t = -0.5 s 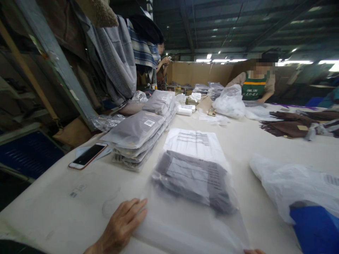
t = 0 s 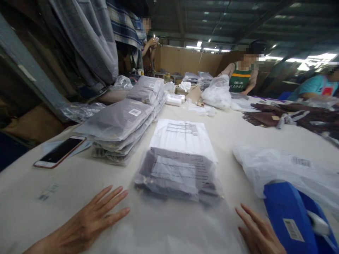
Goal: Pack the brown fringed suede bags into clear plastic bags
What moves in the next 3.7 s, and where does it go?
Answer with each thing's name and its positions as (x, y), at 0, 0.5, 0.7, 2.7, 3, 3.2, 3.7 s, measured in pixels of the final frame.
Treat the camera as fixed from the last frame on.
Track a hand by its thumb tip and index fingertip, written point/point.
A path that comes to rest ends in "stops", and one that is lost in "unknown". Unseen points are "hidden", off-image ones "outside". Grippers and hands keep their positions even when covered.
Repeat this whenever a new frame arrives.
clear plastic bag with printed text: (177, 198) (176, 187) (177, 183) hidden hidden hidden (174, 182)
left hand: (103, 216)/(127, 213) (126, 192)/(135, 195) (133, 181)/(134, 186) unknown
right hand: (246, 230)/(236, 210) (225, 223)/(215, 212) (224, 202)/(217, 208) outside outside outside (227, 205)/(232, 216)

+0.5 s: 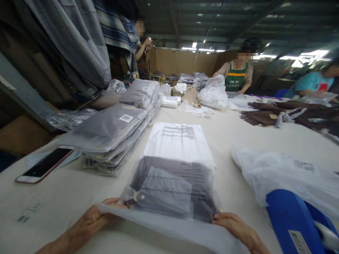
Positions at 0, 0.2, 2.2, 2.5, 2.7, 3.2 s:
clear plastic bag with printed text: (171, 199) (172, 194) hidden hidden hidden (168, 192)
left hand: (114, 209)/(125, 211) (123, 196)/(125, 200) unknown
right hand: (225, 240)/(213, 226) (222, 215)/(215, 220) outside outside outside (225, 223)/(231, 234)

